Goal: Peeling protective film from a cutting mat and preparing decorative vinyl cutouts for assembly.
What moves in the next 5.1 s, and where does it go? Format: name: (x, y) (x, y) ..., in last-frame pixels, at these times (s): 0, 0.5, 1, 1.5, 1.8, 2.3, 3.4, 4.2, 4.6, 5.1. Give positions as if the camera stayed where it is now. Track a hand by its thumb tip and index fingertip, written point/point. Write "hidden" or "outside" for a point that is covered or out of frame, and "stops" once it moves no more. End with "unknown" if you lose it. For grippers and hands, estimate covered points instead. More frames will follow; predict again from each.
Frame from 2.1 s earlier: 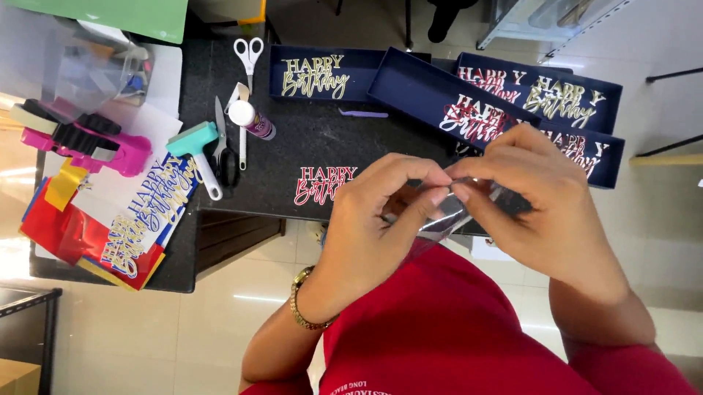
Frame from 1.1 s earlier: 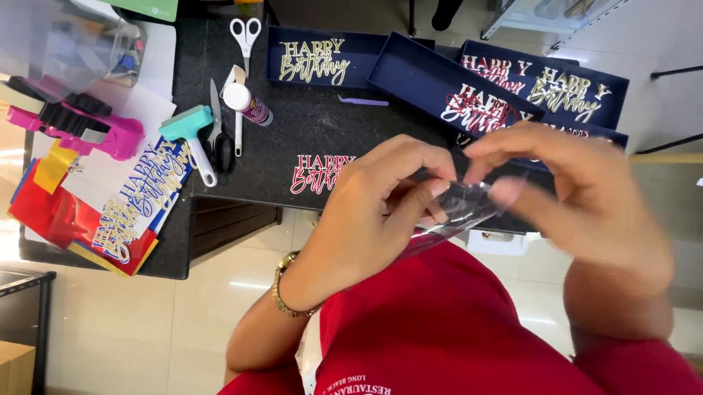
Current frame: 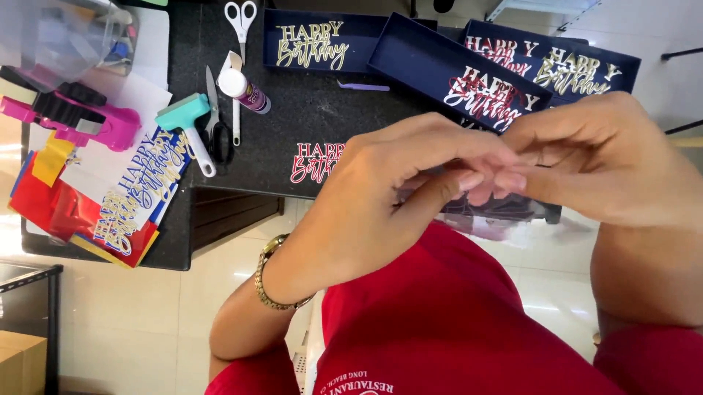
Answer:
clear plastic sheet with protective film: (492, 214) (497, 216) (485, 213) (491, 215) (488, 215) (494, 210) (490, 194) (479, 184) (471, 184) (484, 171)
left hand: (462, 169)/(510, 155) (477, 179)/(521, 132) (477, 193)/(493, 105) (458, 184)/(488, 186) (465, 199)/(491, 147) (468, 183)/(495, 127) (454, 177)/(490, 102) (425, 164)/(468, 106) (430, 152)/(451, 143) (438, 144)/(463, 112)
right hand: (498, 185)/(485, 183) (481, 214)/(450, 190) (490, 202)/(468, 188) (478, 213)/(454, 181) (483, 190)/(463, 175) (481, 186)/(467, 176) (472, 150)/(459, 145) (481, 152)/(473, 155) (484, 164)/(468, 125) (472, 149)/(473, 121)

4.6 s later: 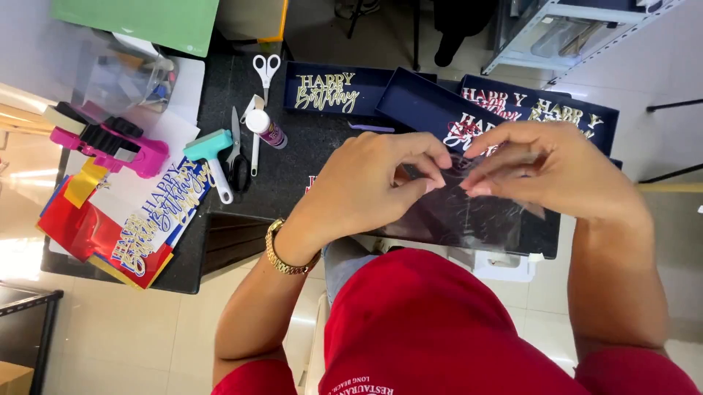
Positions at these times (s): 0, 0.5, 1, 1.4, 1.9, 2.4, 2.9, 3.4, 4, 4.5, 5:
clear plastic sheet with protective film: (467, 208) (478, 198) (478, 211) (488, 211) (488, 202) (484, 183) (481, 155) (511, 177) (477, 170) (469, 175) (481, 153)
left hand: (431, 180)/(448, 172) (437, 173)/(457, 147) (446, 197)/(492, 146) (445, 193)/(487, 161) (440, 197)/(476, 159) (431, 211)/(432, 136) (461, 189)/(464, 166) (467, 184)/(478, 174) (457, 171)/(462, 160) (461, 177)/(467, 172) (465, 190)/(458, 147)
right hand: (478, 193)/(463, 160) (467, 179)/(467, 156) (465, 193)/(452, 160) (478, 185)/(476, 156) (486, 187)/(478, 159) (505, 187)/(497, 156) (485, 185)/(496, 139) (482, 173)/(488, 154) (468, 185)/(478, 151) (476, 193)/(492, 146) (480, 186)/(500, 139)

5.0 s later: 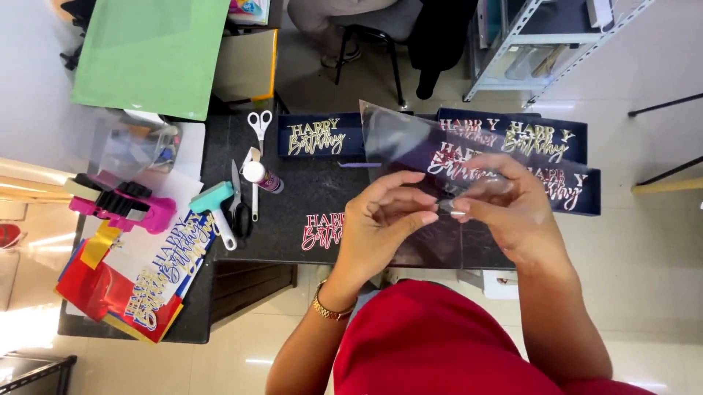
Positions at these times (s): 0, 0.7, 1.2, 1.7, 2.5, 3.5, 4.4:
clear plastic sheet with protective film: (450, 181) (458, 181) (451, 181) (458, 182) (446, 170) (410, 152) (327, 130)
left hand: (437, 216)/(427, 179) (431, 200)/(414, 160) (432, 203)/(413, 159) (440, 206)/(420, 152) (443, 212)/(412, 148) (427, 207)/(380, 156) (352, 192)/(289, 136)
right hand: (458, 209)/(468, 166) (455, 212)/(467, 152) (456, 213)/(471, 154) (463, 206)/(479, 148) (462, 219)/(467, 160) (453, 201)/(459, 190) (364, 179)/(361, 181)

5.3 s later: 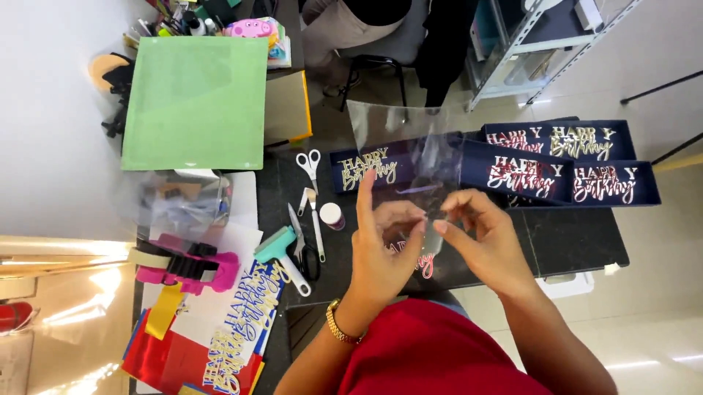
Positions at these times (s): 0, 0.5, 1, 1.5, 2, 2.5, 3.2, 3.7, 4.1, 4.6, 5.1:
clear plastic sheet with protective film: (406, 170) (399, 172) (414, 171) (410, 183) (401, 188) (420, 194) (453, 186) (432, 208) (456, 227) (448, 228) (429, 235)
left hand: (421, 226)/(365, 170) (404, 234)/(358, 177) (404, 240)/(362, 180) (396, 246)/(377, 196) (383, 249)/(392, 227) (386, 242)/(394, 235) (395, 272)/(376, 211) (389, 238)/(393, 224) (372, 241)/(364, 207) (380, 265)/(361, 189) (377, 256)/(363, 190)
right hand: (434, 224)/(443, 212) (417, 229)/(421, 239) (410, 235)/(415, 234) (394, 253)/(398, 240) (403, 252)/(392, 209) (398, 249)/(395, 212) (405, 200)/(406, 186) (411, 195)/(417, 180) (393, 233)/(381, 212) (394, 239)/(393, 233) (394, 230)/(395, 224)

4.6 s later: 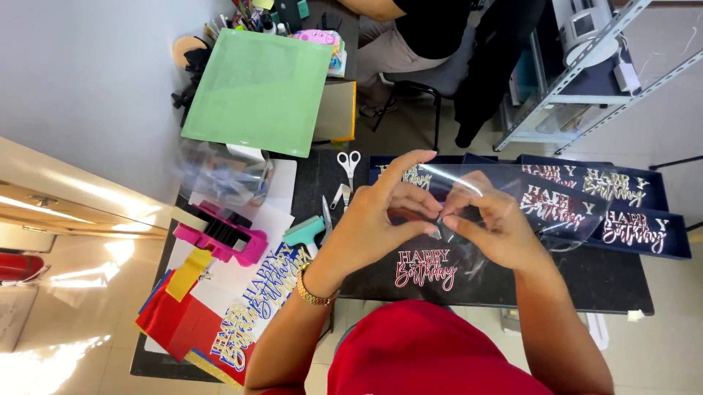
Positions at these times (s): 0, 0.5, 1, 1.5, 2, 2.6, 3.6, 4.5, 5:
clear plastic sheet with protective film: (505, 208) (482, 217) (476, 213) (482, 215) (487, 220) (490, 225) (493, 227) (490, 222) (499, 224)
left hand: (436, 232)/(435, 155) (433, 225)/(438, 156) (451, 219)/(439, 186) (450, 215)/(445, 201) (449, 213)/(433, 185) (457, 228)/(436, 187) (461, 228)/(432, 181) (458, 224)/(433, 180) (460, 236)/(454, 186)
right hand: (443, 220)/(446, 213) (442, 215)/(443, 211) (455, 204)/(459, 205) (459, 213)/(456, 218) (462, 211)/(461, 209) (466, 211)/(465, 216) (468, 222)/(467, 222) (469, 231)/(463, 238) (460, 241)/(461, 232)

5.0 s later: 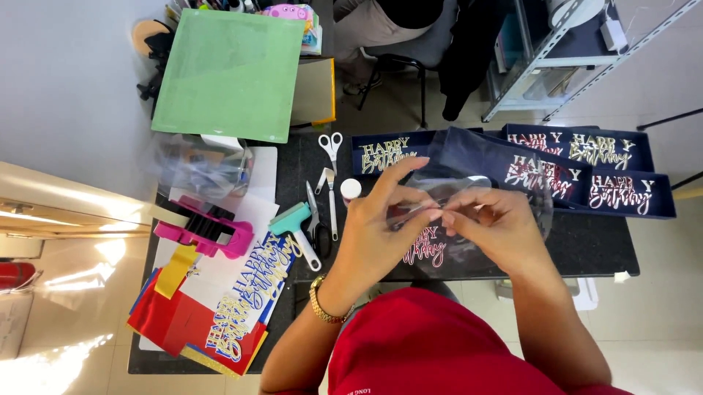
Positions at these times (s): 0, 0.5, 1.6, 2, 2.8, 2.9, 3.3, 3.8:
clear plastic sheet with protective film: (478, 200) (476, 191) (469, 177) (480, 188) (492, 181) (475, 186) (476, 190) (442, 185)
left hand: (438, 216)/(428, 165) (437, 212)/(423, 161) (430, 197)/(398, 140) (442, 223)/(426, 162) (428, 199)/(431, 189) (427, 196)/(431, 195) (425, 196)/(429, 187) (426, 201)/(429, 185)
right hand: (441, 219)/(442, 211) (439, 220)/(438, 213) (442, 214)/(447, 204) (459, 203)/(468, 183) (439, 199)/(445, 194) (441, 196)/(456, 184) (439, 198)/(453, 186) (439, 202)/(451, 167)

